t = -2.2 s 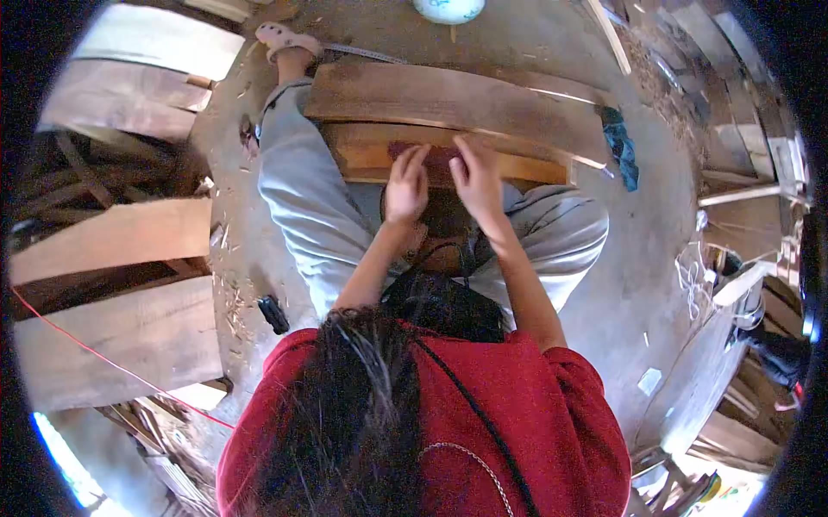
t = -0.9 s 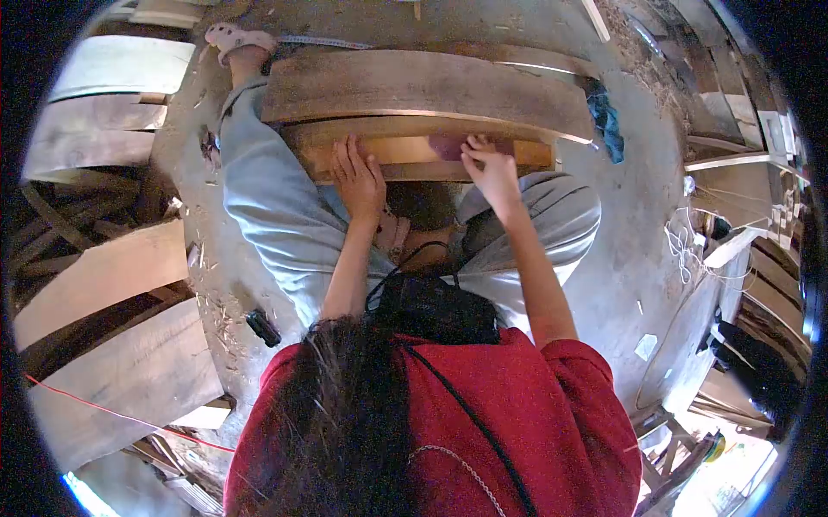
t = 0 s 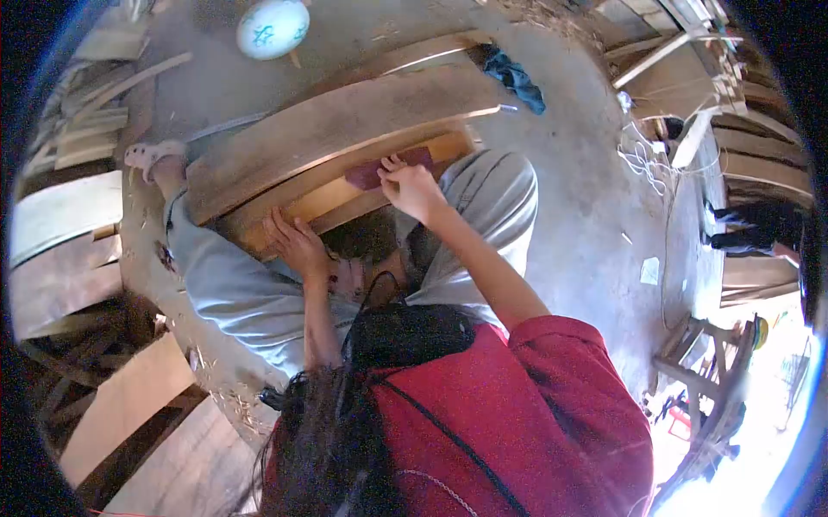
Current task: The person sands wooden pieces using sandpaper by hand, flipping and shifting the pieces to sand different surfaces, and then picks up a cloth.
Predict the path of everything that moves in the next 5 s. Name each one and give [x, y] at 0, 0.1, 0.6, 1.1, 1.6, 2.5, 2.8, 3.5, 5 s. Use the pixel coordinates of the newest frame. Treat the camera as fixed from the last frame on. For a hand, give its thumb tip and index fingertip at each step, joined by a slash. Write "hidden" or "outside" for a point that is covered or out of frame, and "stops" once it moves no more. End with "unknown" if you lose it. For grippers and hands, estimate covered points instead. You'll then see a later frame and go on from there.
maroon sandpaper: [388, 168] [418, 147] [443, 137] [435, 141] [394, 166] [344, 190] [372, 175] [322, 201] [362, 182]
narrow orange wooden strip: [356, 185] [357, 183] [347, 187] [343, 190] [341, 190] [342, 190] [339, 189] [333, 194] [329, 199]
left hand: [298, 218]/[275, 209] [298, 218]/[275, 209] [296, 218]/[275, 209] [296, 218]/[273, 210] [297, 219]/[273, 210] [298, 218]/[273, 209] [296, 219]/[273, 211] [283, 226]/[265, 216] [285, 225]/[268, 216]
right hand: [384, 181]/[387, 176] [409, 164]/[416, 165] [426, 148]/[437, 143] [414, 159]/[425, 150] [387, 185]/[388, 171] [341, 216]/[340, 197] [363, 197]/[364, 178] [322, 225]/[317, 206] [357, 193]/[363, 189]

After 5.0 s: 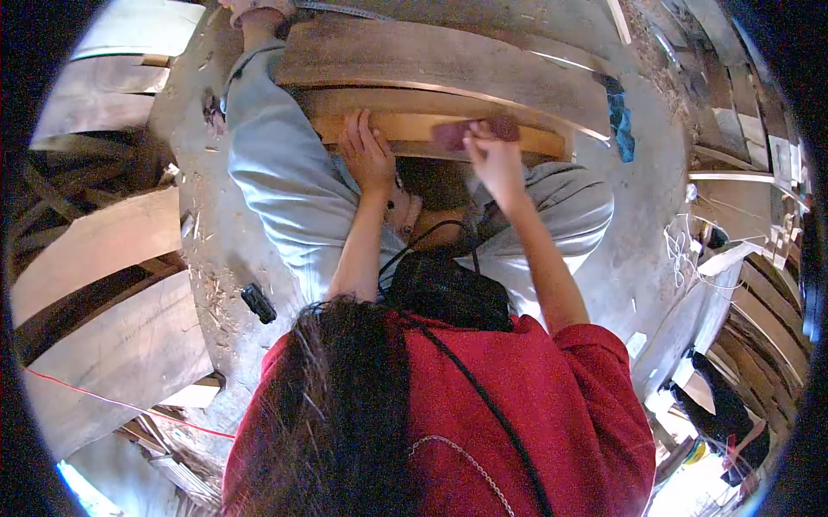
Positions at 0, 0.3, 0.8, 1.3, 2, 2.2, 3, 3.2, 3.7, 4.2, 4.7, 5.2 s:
maroon sandpaper: [475, 132] [526, 129] [530, 129] [528, 132] [467, 131] [525, 131] [454, 137] [529, 134] [533, 132] [505, 139] [532, 140] hidden
right hand: [466, 139]/[470, 138] [510, 128]/[516, 132] [515, 139]/[523, 141] [518, 150]/[526, 142] [457, 152]/[463, 137] [520, 147]/[521, 138] [441, 151]/[448, 145] [526, 140]/[535, 145] [519, 124]/[545, 131] [482, 121]/[526, 122] [511, 126]/[550, 131] unknown

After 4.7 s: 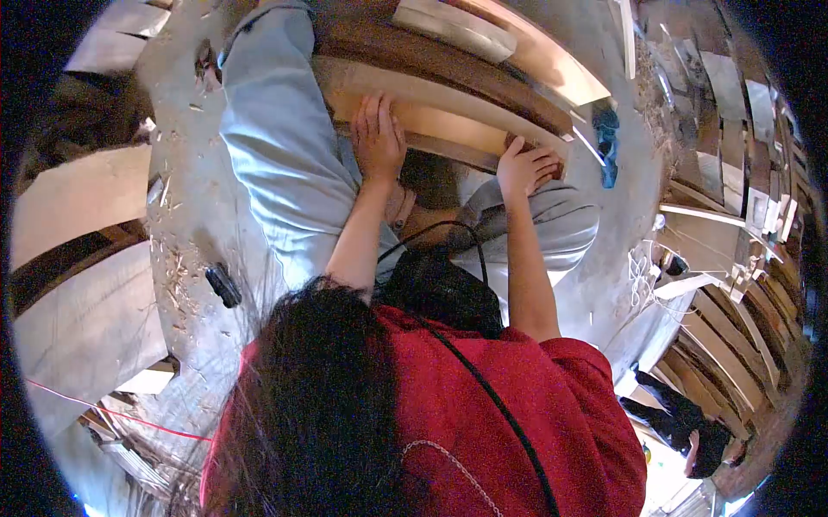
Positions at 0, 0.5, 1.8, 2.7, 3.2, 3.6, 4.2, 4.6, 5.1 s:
maroon sandpaper: [534, 155] hidden [470, 128] [512, 47] [560, 24] [541, 45] [509, 72] [500, 72] [554, 57]
wide brown wooden board: [446, 62] [446, 62] [446, 62] [446, 62] [446, 62] [446, 62] [425, 30] [422, 44] outside
short pale wooden block: [455, 27] [455, 27] [455, 27] [455, 20] outside [486, 6] [478, 19] stops

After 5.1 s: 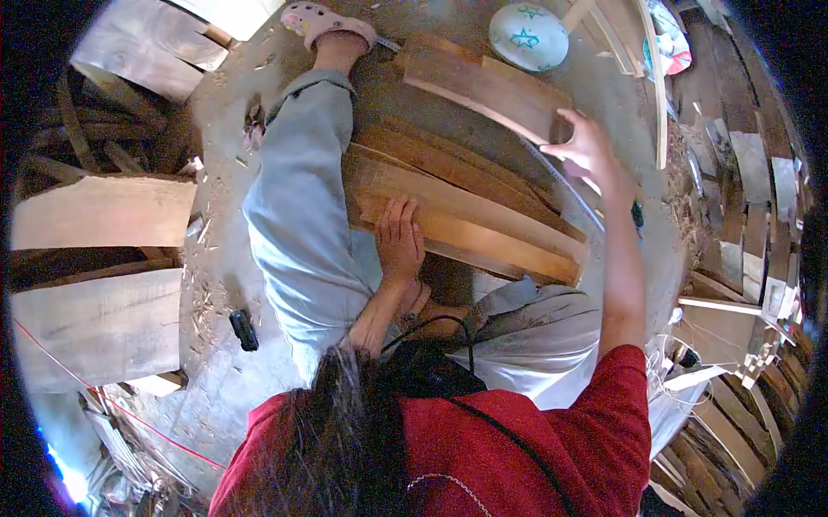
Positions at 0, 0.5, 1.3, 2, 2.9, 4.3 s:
maroon sandpaper: [577, 167] [557, 130] [550, 256] [567, 273] [573, 259] [488, 232]
narrow orange wooden strip: [468, 235] [464, 234] [478, 240] [483, 242] [475, 240] [496, 231]
wide brown wooden board: [489, 92] [485, 71] [537, 102] stops
right hand: [546, 148]/[562, 106] [530, 116]/[543, 84] [515, 234]/[522, 222] [545, 267]/[576, 255] [557, 264]/[582, 264] [452, 249]/[472, 224]

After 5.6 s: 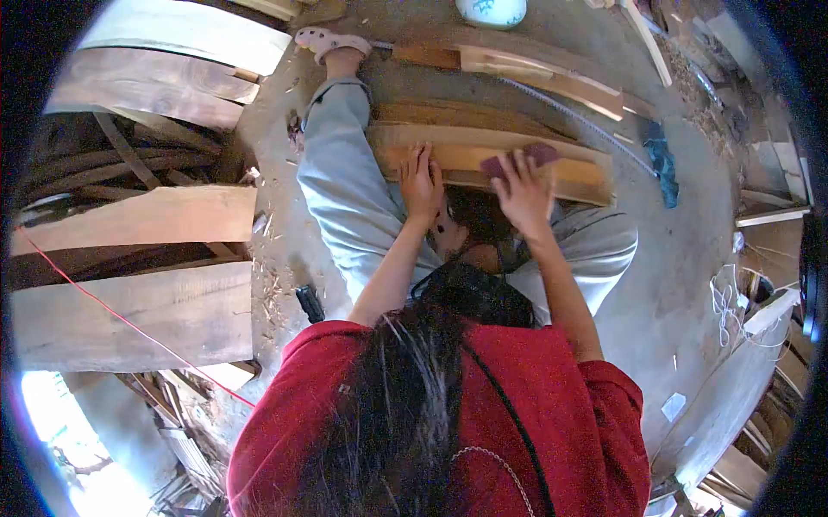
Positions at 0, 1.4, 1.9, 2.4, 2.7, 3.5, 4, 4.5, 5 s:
maroon sandpaper: [519, 160] [462, 154] [428, 147] [409, 143] [486, 161] [456, 162] [452, 134] [443, 133] [507, 157]
narrow orange wooden strip: [494, 162] [493, 161] [490, 159] [493, 161] [494, 162] [496, 161] [502, 144] [501, 158] [501, 160]
left hand: [433, 162]/[428, 144] [473, 174]/[464, 146] [449, 159]/[435, 139] [436, 155]/[418, 135] [507, 188]/[500, 156] [456, 176]/[469, 158] [444, 149]/[449, 132] [434, 143]/[443, 121] [512, 186]/[517, 163]
right hand: [496, 181]/[504, 155] [519, 172]/[538, 149] [519, 173]/[539, 150] unknown

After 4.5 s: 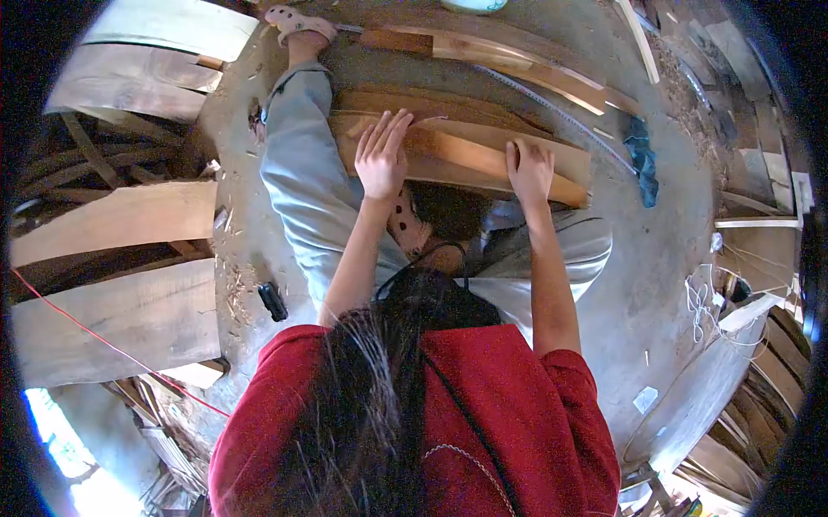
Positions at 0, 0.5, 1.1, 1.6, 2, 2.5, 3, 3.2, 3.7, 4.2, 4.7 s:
maroon sandpaper: [408, 127] [477, 152] [391, 123] [382, 123] [410, 128] [475, 146] [537, 170] [499, 161] [517, 165] [526, 166] [538, 175]
left hand: [397, 137]/[408, 114] [481, 183]/[489, 159] [419, 148]/[403, 125] [410, 144]/[392, 120] [434, 147]/[415, 121] [470, 171]/[469, 142] [417, 150]/[413, 126] stops
right hand: [508, 146]/[515, 143] [513, 151]/[530, 134] [512, 150]/[526, 130] [511, 150]/[525, 130] [512, 151]/[526, 131] [507, 149]/[521, 127] [517, 175]/[541, 157] [472, 174]/[501, 149] [480, 163]/[526, 152] [477, 155]/[531, 154] [502, 162]/[545, 162]

